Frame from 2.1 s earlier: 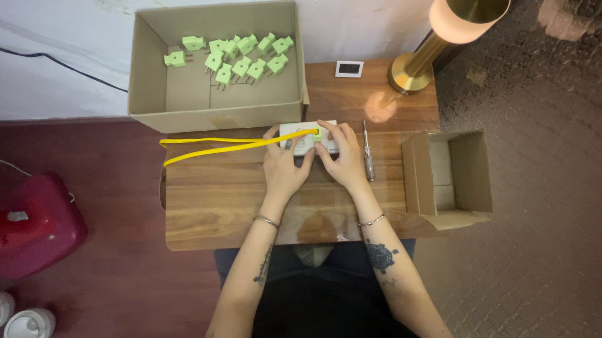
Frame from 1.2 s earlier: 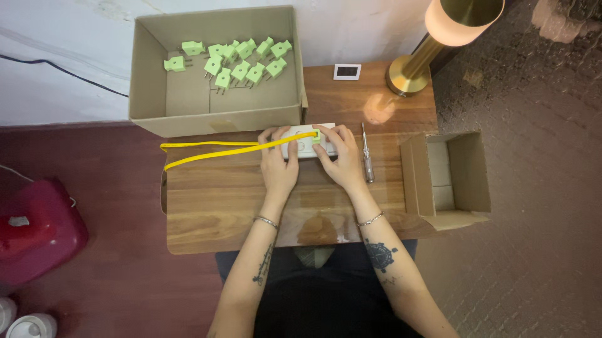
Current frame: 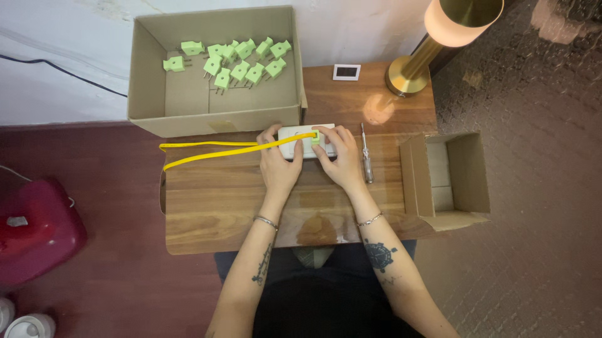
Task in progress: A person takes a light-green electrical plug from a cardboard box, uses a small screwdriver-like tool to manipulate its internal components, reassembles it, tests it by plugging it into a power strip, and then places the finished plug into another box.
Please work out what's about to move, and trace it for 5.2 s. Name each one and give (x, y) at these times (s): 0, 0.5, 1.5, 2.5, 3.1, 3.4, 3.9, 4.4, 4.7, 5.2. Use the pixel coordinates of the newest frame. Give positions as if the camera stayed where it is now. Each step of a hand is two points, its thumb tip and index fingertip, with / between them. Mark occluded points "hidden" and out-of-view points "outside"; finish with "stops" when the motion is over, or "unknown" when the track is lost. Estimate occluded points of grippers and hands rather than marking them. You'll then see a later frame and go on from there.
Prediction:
left hand: (301, 141)/(280, 127) (300, 141)/(280, 127) (309, 147)/(293, 130) (316, 153)/(300, 131) stops

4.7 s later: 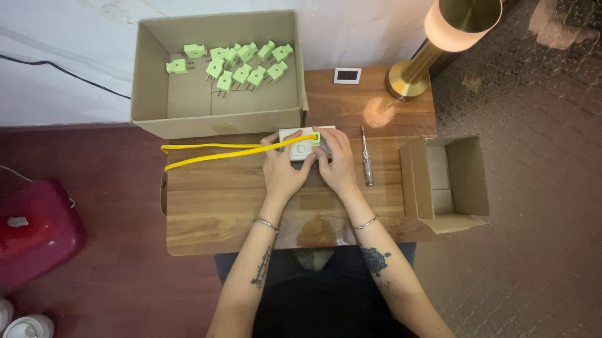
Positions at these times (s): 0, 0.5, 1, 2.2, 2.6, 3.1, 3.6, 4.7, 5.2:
light-green electrical plug: (316, 139) (317, 139) (317, 139) (331, 159) (331, 189) stops
small clear-handled screwdriver: (367, 158) (367, 158) (367, 158) (367, 158) (367, 158) (367, 158) (371, 153) (374, 166) (350, 172)
yellow power cable: (236, 154) (236, 154) (236, 154) (242, 169) (240, 183) stops
left hand: (317, 155)/(301, 132) (317, 154)/(303, 131) (318, 155)/(303, 131) (306, 199)/(293, 168) (314, 212)/(319, 199) (332, 197)/(326, 184) (336, 194)/(330, 181) stops
right hand: (314, 146)/(315, 129) (314, 146)/(314, 131) (315, 146)/(315, 132) (330, 166)/(332, 152) (328, 195)/(329, 185) (341, 189)/(331, 185) (370, 173)/(367, 166) (369, 170)/(375, 168) (349, 177)/(358, 173)

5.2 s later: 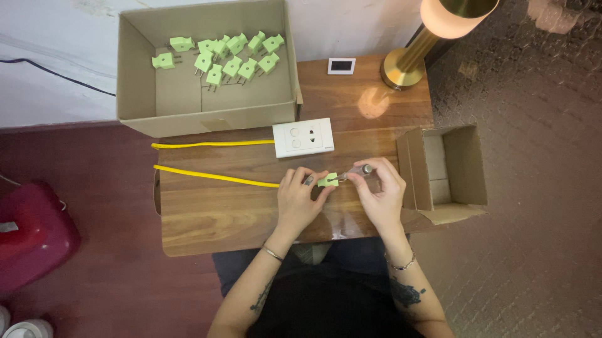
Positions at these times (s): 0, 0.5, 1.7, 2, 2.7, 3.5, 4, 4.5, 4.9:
small clear-handled screwdriver: (352, 173) (345, 172) (334, 169) (333, 177) (340, 175) (336, 179) (331, 182) (334, 179) (338, 181)
right hand: (347, 172)/(355, 167) (338, 171)/(347, 165) (331, 174)/(331, 165) (335, 181)/(329, 176) (335, 177)/(344, 167) (325, 185)/(331, 173) (324, 190)/(323, 168) (331, 180)/(321, 171) (326, 184)/(331, 171)

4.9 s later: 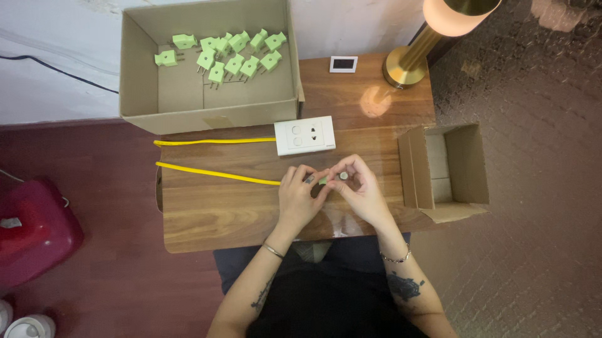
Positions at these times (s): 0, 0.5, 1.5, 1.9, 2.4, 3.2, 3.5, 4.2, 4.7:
right hand: (328, 182)/(333, 169) (343, 169)/(332, 153) (326, 185)/(329, 157) (331, 180)/(329, 173) (323, 186)/(333, 171) (322, 186)/(328, 164) (336, 172)/(327, 163) (328, 180)/(324, 172) (326, 184)/(334, 169)

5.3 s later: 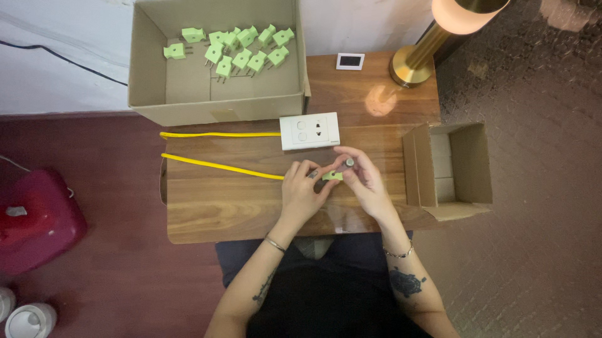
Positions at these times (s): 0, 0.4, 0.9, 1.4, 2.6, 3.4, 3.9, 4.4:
small clear-handled screwdriver: (344, 166) (344, 167) (342, 165) (373, 149) (372, 139) stops
left hand: (337, 181)/(332, 169) (337, 181)/(331, 169) (337, 182)/(332, 168) (338, 181)/(332, 169) (338, 181)/(332, 168) (333, 183)/(329, 169) (332, 185)/(330, 170) (329, 193)/(330, 177)
right hand: (345, 170)/(337, 148) (336, 171)/(335, 163) (339, 168)/(335, 156) (371, 153)/(378, 149) unknown

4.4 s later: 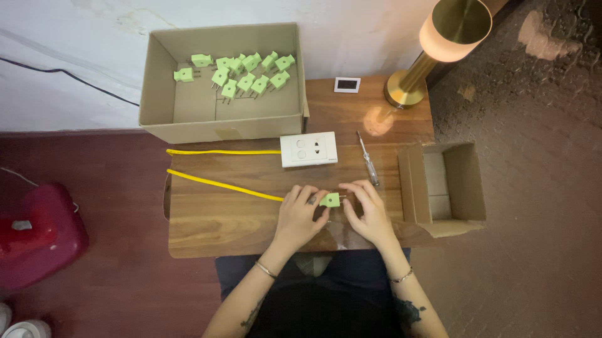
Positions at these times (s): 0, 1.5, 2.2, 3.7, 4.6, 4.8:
left hand: (326, 211)/(327, 196) (314, 202)/(314, 197) stops
right hand: (346, 201)/(339, 186) (334, 204)/(335, 191) (332, 204)/(334, 189) (348, 186)/(344, 171) (345, 185)/(337, 179) (345, 186)/(337, 180)

